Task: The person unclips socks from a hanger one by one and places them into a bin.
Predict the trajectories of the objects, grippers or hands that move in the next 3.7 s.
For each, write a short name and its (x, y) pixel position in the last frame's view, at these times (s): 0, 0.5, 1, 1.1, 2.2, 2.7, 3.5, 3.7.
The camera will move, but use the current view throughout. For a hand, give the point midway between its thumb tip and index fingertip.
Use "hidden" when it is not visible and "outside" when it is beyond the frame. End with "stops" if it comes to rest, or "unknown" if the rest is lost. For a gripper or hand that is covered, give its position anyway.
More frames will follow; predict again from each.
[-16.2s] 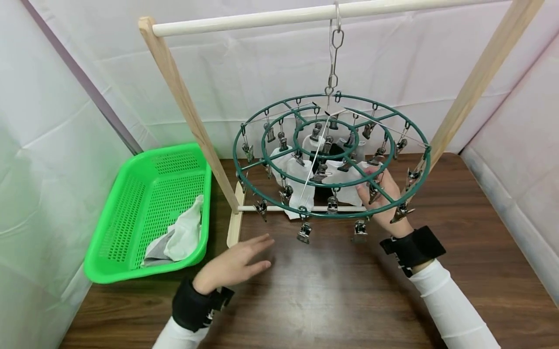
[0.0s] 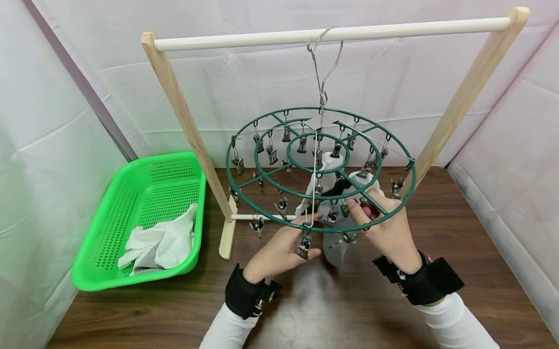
gray sock: (338, 238) (337, 243) (333, 254) (332, 254) (189, 230) (157, 230) (176, 250) (175, 251)
left hand: (322, 231) (326, 221) (330, 234) (330, 235) (184, 213) (135, 209) (192, 242) (195, 245)
right hand: (360, 209) (351, 217) (354, 217) (355, 216) (355, 219) stops

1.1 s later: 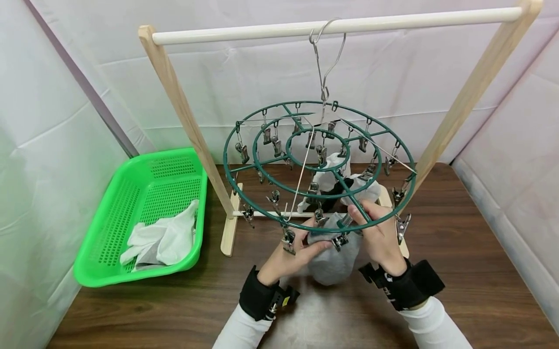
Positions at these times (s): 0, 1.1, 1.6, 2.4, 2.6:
gray sock: (334, 252) (190, 227) (158, 227) (177, 247) (176, 247)
left hand: (332, 233) (185, 210) (136, 206) (193, 239) (196, 242)

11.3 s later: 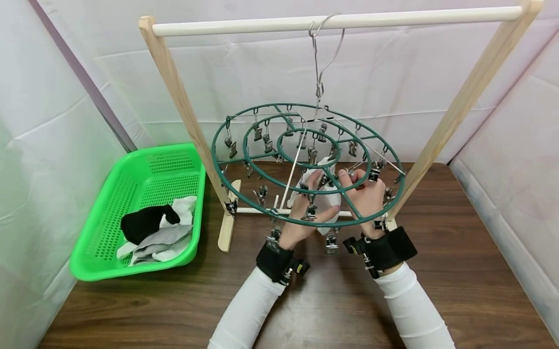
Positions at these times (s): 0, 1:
white sock: (327, 204) (324, 240)
left hand: (329, 187) (336, 219)

